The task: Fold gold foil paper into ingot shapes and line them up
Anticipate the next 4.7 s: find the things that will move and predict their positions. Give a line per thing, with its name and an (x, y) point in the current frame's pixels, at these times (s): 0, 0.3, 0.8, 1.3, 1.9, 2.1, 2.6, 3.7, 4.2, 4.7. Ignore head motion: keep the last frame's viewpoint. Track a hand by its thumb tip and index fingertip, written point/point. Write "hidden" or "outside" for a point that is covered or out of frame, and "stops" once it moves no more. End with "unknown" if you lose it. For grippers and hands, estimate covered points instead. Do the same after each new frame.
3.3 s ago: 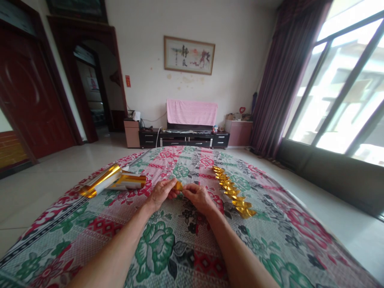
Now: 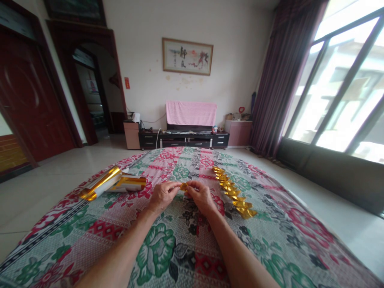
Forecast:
left hand: (180, 188)/(183, 185) (180, 187)/(182, 187) (181, 190)/(180, 192) stops

